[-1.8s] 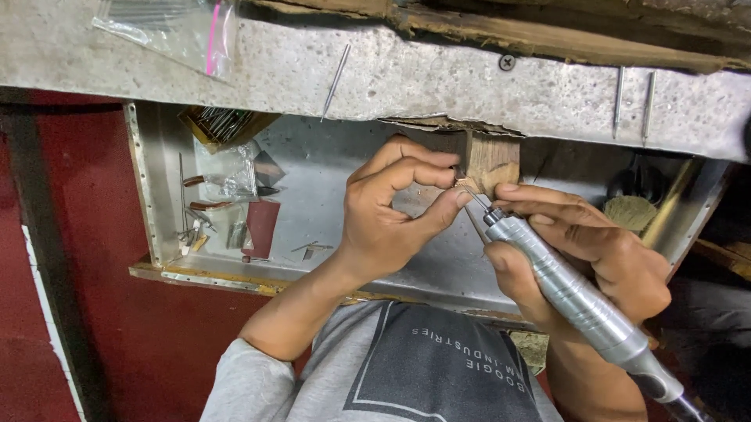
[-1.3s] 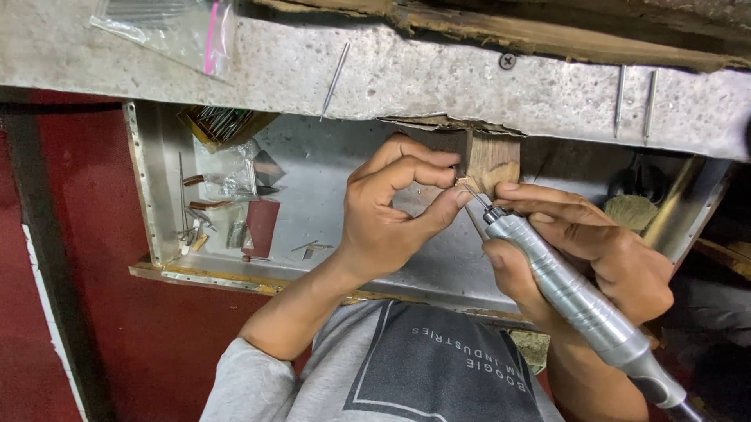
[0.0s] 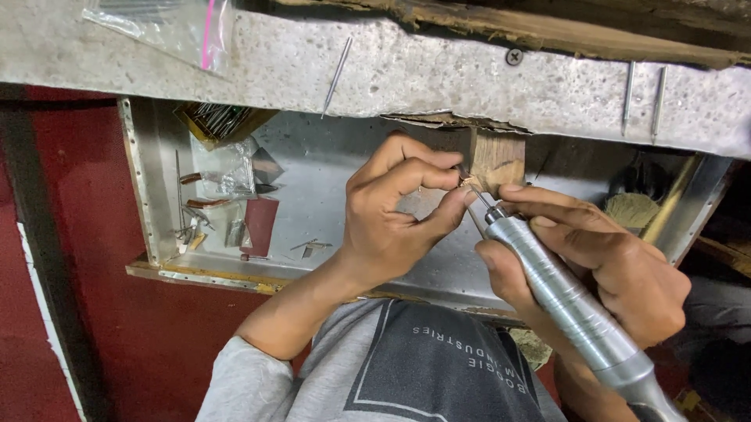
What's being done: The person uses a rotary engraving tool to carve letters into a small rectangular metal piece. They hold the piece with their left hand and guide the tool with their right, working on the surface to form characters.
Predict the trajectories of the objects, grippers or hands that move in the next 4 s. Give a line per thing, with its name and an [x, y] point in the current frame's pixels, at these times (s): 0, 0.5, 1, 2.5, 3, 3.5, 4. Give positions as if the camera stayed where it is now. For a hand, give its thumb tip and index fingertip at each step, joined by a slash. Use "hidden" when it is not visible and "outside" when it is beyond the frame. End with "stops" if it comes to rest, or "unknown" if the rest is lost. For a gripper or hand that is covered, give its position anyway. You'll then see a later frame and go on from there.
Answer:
silver rotary engraving tool: [573, 308] [566, 309] [570, 308] [541, 313] [587, 301] [575, 306] [585, 304]
right hand: [469, 246]/[538, 257] [470, 248]/[533, 250] [467, 251]/[536, 253] [465, 251]/[523, 261] [487, 256]/[542, 233] [479, 254]/[542, 257] [491, 246]/[540, 234]

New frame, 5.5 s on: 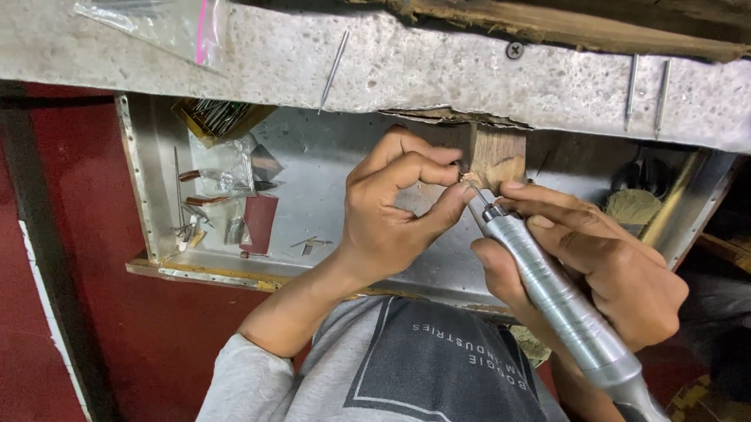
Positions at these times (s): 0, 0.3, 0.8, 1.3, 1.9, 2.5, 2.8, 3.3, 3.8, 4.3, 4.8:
silver rotary engraving tool: [563, 306] [543, 310] [573, 304] [538, 309] [598, 299] [578, 302] [545, 304] [568, 303] [580, 300] [581, 301] [545, 306]
right hand: [466, 230]/[513, 230] [478, 248]/[517, 245] [478, 247]/[528, 250] [466, 252]/[507, 232] [482, 248]/[540, 227] [487, 248]/[541, 254] [473, 254]/[507, 244] [477, 251]/[542, 253] [478, 240]/[517, 221] [478, 239]/[528, 232] [487, 249]/[519, 252]

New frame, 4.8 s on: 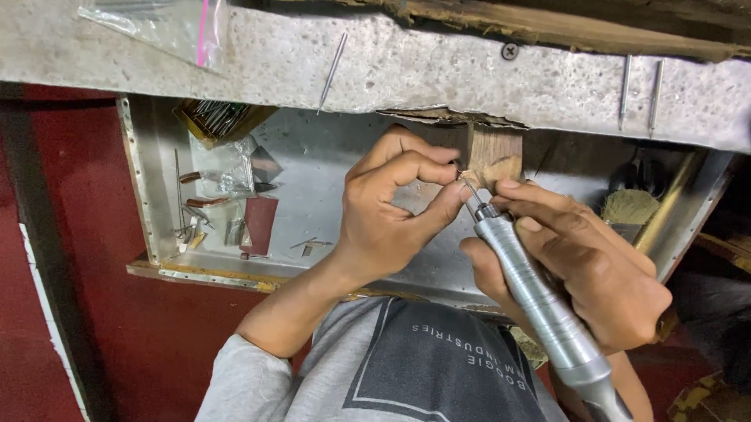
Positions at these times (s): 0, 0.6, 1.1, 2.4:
silver rotary engraving tool: [542, 305] [591, 294] [531, 306] [550, 304]
right hand: [485, 248]/[517, 252] [487, 244]/[541, 244] [458, 249]/[510, 248] [471, 248]/[536, 251]

